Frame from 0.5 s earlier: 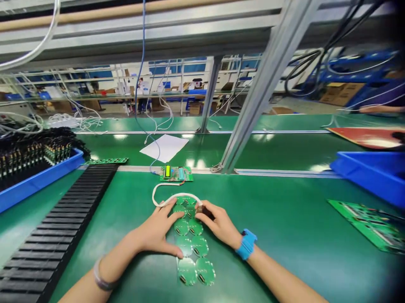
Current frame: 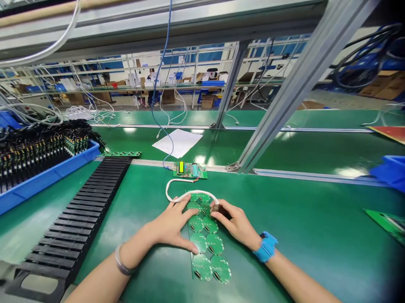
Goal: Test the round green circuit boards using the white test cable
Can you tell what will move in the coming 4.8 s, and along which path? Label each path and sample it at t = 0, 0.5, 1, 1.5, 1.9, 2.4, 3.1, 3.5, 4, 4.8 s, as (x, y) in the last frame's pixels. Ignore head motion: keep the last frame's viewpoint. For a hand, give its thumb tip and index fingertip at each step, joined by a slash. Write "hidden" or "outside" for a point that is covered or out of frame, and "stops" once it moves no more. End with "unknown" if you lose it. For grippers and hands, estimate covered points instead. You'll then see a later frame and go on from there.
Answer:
white test cable with probe head: (179, 198) (183, 197) (178, 194) (176, 194) (176, 194) (176, 195) (172, 196) (171, 197) (172, 195) (182, 199)
right hand: (211, 211)/(210, 210) (212, 210)/(211, 208) (202, 210)/(203, 207) (199, 212)/(200, 209) (199, 212)/(199, 209) (199, 211)/(198, 210) (198, 212)/(196, 209) (198, 212)/(195, 208) (199, 213)/(196, 208) (212, 214)/(212, 212)

